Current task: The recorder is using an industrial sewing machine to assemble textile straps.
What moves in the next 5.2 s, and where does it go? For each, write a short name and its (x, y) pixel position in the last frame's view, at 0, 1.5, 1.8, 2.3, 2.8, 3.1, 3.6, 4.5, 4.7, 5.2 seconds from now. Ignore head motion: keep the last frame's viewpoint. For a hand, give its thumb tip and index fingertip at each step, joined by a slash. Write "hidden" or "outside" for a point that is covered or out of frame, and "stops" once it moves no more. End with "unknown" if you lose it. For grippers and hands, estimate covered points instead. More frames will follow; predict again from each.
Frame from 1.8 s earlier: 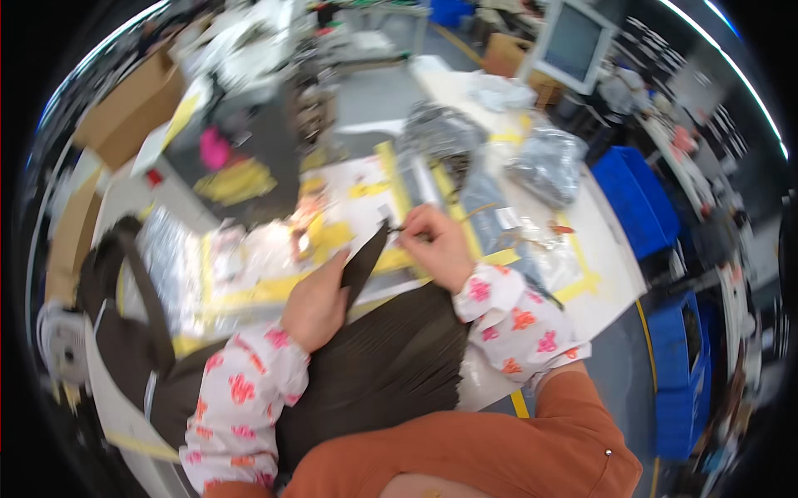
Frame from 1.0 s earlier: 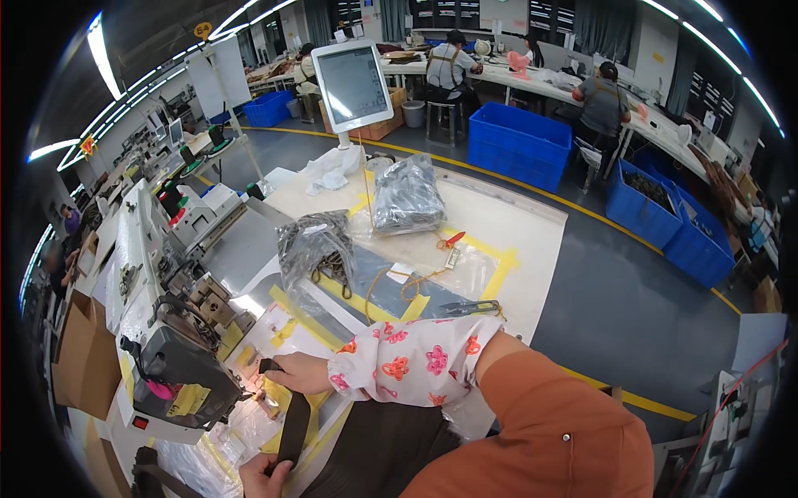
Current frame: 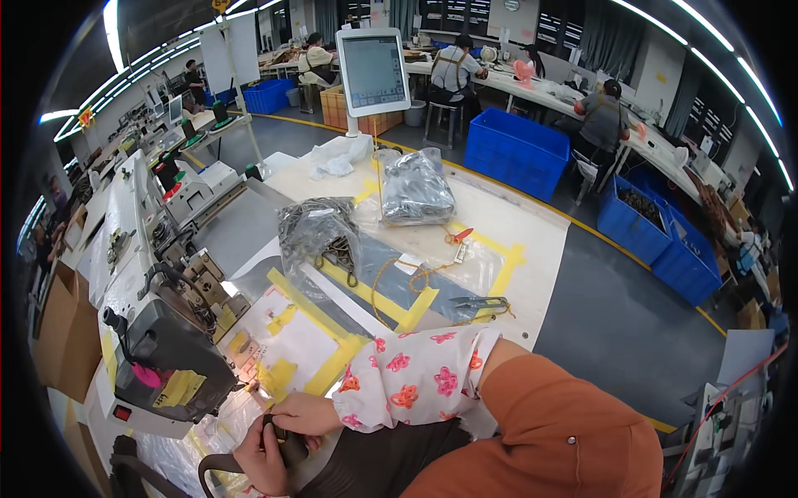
dark olive webbing strap: (222, 462) (212, 463) (212, 443) (216, 436) (222, 440) (213, 439) (206, 438) (199, 447) stops
metal snap hook: hidden (319, 413) (313, 394) (283, 372) (280, 374) (275, 385) hidden hidden (285, 362) hidden
left hand: (264, 424)/(266, 415) (283, 429)/(274, 425) (281, 419)/(270, 407) (265, 404)/(261, 389) (273, 410)/(266, 393) (272, 412)/(268, 396) (274, 426)/(270, 405) (262, 414)/(263, 398) stops
right hand: (273, 417)/(286, 430) (274, 395)/(283, 404) (269, 383)/(272, 399) (271, 385)/(265, 364) (286, 389)/(262, 372) (284, 389)/(267, 379) (285, 391)/(273, 388) stops

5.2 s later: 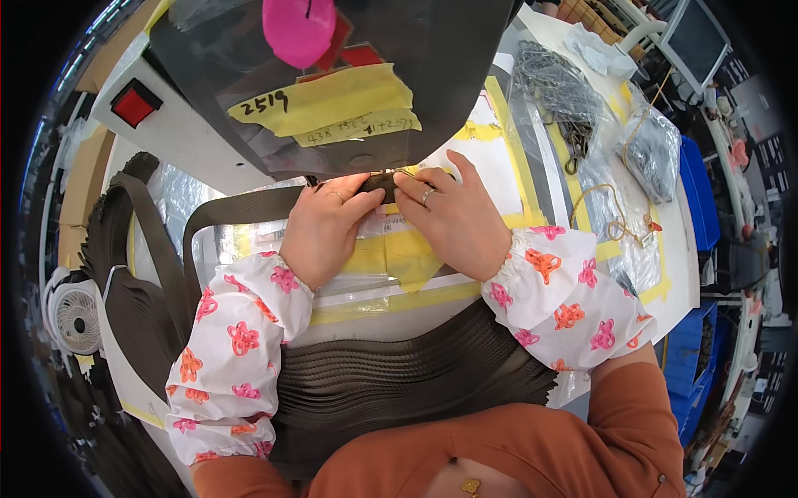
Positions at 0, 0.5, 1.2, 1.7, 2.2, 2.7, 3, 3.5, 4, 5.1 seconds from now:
dark olive webbing strap: (237, 208) (238, 207) (218, 204) (228, 204) (231, 207) (226, 200) (224, 196) (241, 192) (264, 189) (179, 184)
metal snap hook: hidden hidden hidden hidden hidden hidden hidden (384, 168) hidden (288, 185)
left hand: (360, 213)/(373, 197) (359, 204)/(370, 189) (350, 185)/(355, 174) (355, 203)/(365, 187) (361, 218)/(364, 212) (350, 198)/(363, 189) (349, 184)/(360, 176) (209, 213)/(201, 207) (213, 195)/(202, 204) (265, 226)/(259, 178)
right hand: (424, 216)/(408, 197) (427, 211)/(406, 191) (420, 194)/(403, 180) (421, 210)/(398, 188) (421, 213)/(405, 200) (416, 195)/(401, 184) (418, 187)/(406, 182) (411, 183)/(408, 177) (407, 204)/(406, 189) (444, 308)/(440, 289)

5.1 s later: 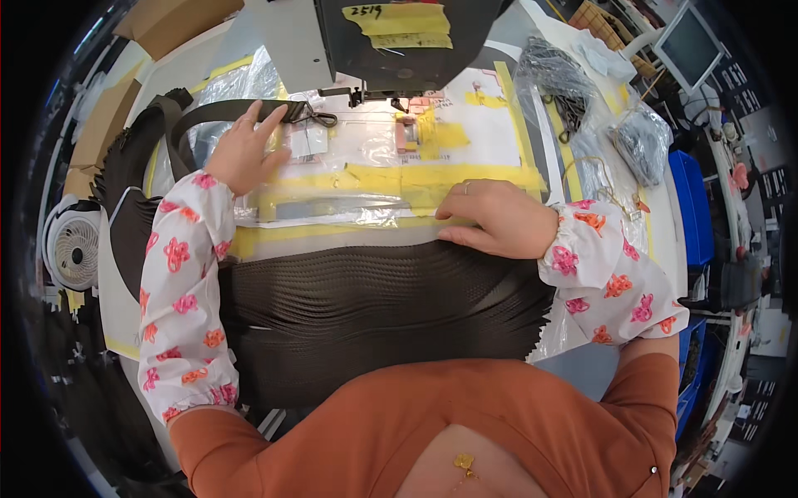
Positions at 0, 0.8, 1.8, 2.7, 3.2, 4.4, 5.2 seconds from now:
dark olive webbing strap: hidden (304, 175) (248, 163) (244, 163) (255, 155) (258, 155) (285, 153)
metal snap hook: hidden hidden hidden (427, 171) (446, 190) (436, 200) (453, 171)
left hand: (295, 150)/(297, 110) (209, 148)/(193, 153) (400, 181)/(390, 182) (401, 165)/(394, 156) (399, 148)/(396, 145) (408, 164)/(400, 165) (433, 192)/(439, 177)
right hand: (449, 229)/(446, 213) (424, 205)/(435, 204) (543, 102)/(543, 95) (408, 174)/(418, 163) (425, 150)/(418, 173) (420, 159)/(418, 172) (432, 121)/(417, 137)

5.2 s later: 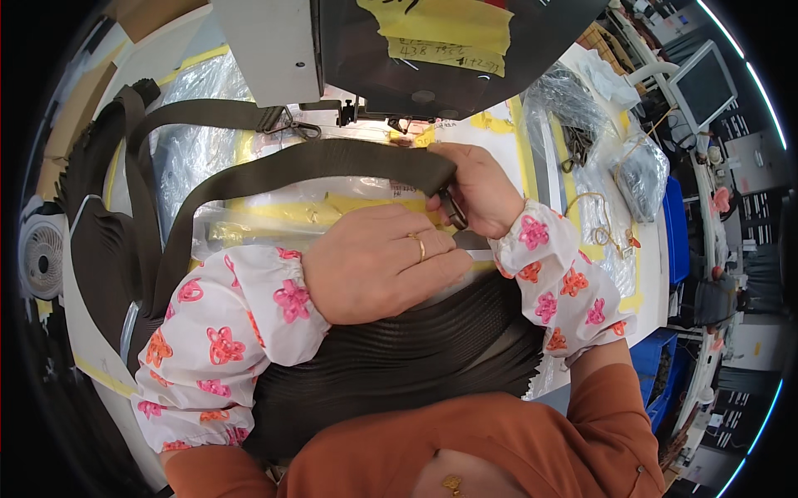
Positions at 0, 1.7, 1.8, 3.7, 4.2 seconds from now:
dark olive webbing strap: (256, 174) (313, 152) (310, 151) (244, 134) (236, 136)
metal snap hook: (454, 209) (414, 165) (414, 165) hidden hidden
left hand: (435, 245)/(445, 231) (384, 184)/(400, 162) (380, 181)/(397, 161) (380, 170)/(389, 160) (377, 169)/(386, 163)
right hand: (434, 147)/(414, 165) (418, 175)/(421, 149) (418, 174)/(418, 147) (430, 179)/(421, 164) (425, 184)/(414, 172)

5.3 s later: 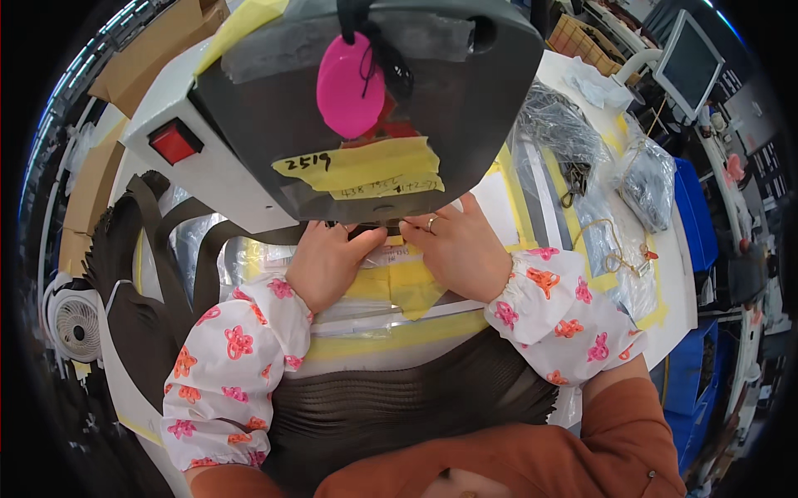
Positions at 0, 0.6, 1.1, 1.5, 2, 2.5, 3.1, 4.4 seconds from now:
dark olive webbing strap: (237, 230) (235, 231) (226, 227) (296, 225) (261, 228) (232, 236) stops
metal snap hook: hidden hidden hidden hidden (390, 228) (369, 240) (344, 255) (344, 255)
left hand: (370, 242)/(382, 230) (366, 255)/(376, 249) (355, 228)/(373, 218) (282, 219)/(274, 197) (211, 229)/(198, 235) (185, 228)/(175, 197) (360, 372)/(355, 367) (409, 309)/(394, 304)
right hand: (423, 239)/(413, 231) (423, 247)/(412, 238) (424, 224)/(415, 221) (419, 222)/(409, 221) (395, 243)/(392, 229) (342, 282)/(333, 267) (457, 342)/(465, 331) (552, 173)/(556, 172)

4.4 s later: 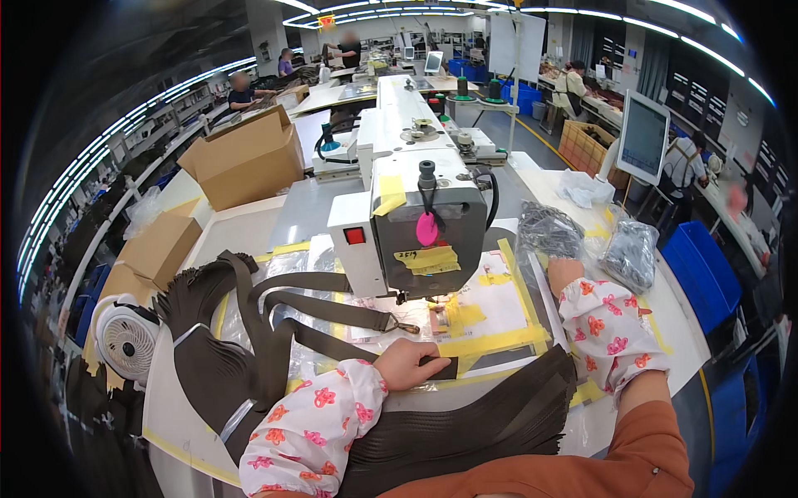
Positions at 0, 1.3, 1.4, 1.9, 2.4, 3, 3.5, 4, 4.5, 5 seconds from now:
dark olive webbing strap: (318, 341) (318, 339) (322, 339) (323, 339) (322, 338) (323, 336) (324, 336) (325, 336) (324, 337) (346, 330)
metal snap hook: hidden (436, 325) (438, 328) (447, 346) (456, 363) hidden hidden hidden (453, 365) (464, 354)
left hand: (446, 364)/(435, 364) (425, 336)/(421, 326) (428, 343)/(423, 329) (421, 337)/(421, 333) (423, 338)/(424, 327) (423, 337)/(421, 334) (426, 337)/(420, 338) (426, 336)/(422, 342) (432, 336)/(432, 331) (422, 344)/(426, 330)
right hand: (550, 270)/(554, 268) (428, 328)/(432, 326) (425, 331)/(427, 336) (431, 335)/(432, 351) (433, 331)/(430, 347) (433, 326)/(431, 337) (434, 330)/(434, 334) (433, 331)/(434, 335) (434, 326)/(435, 330) (440, 322)/(435, 338)

